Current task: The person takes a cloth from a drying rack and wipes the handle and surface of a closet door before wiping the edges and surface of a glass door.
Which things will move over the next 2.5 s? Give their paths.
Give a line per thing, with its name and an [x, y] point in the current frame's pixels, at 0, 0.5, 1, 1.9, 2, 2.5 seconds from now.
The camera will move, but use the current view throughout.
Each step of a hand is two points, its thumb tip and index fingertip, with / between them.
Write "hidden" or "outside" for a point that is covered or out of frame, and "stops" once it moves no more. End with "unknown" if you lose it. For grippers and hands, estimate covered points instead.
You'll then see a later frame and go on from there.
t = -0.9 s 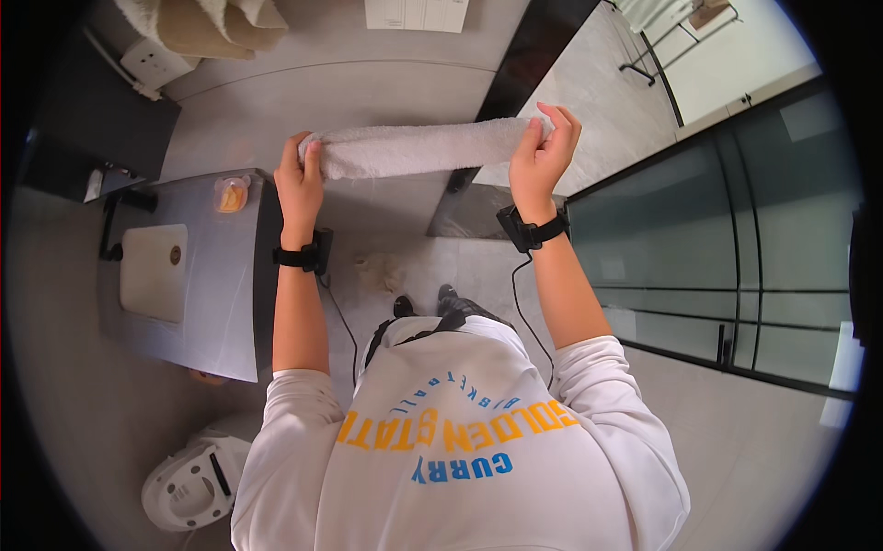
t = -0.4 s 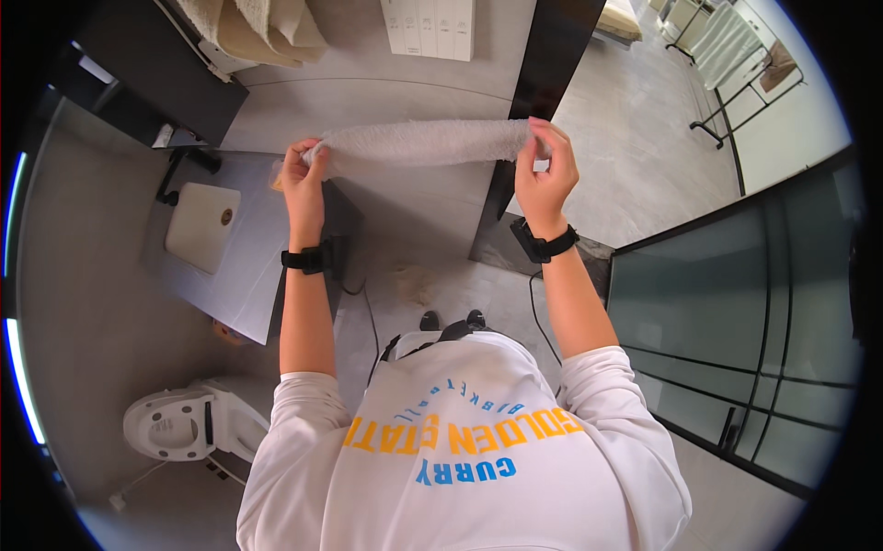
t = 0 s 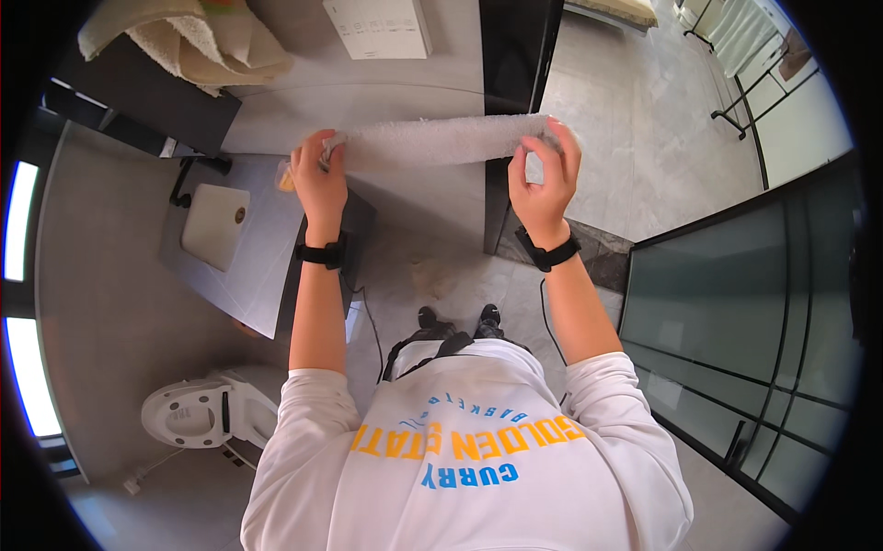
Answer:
light gray cloth: [439, 141] [411, 109] [355, 103] [414, 110] [407, 104] [359, 114]
left hand: [337, 144]/[335, 136] [317, 101]/[310, 96] [326, 93]/[283, 79] [395, 110]/[345, 81] [392, 95]/[338, 60] [340, 116]/[292, 103]
right hand: [524, 149]/[526, 139] [473, 142]/[470, 125] [399, 132]/[401, 95] [455, 136]/[458, 96] [442, 130]/[447, 88] [389, 135]/[376, 96]

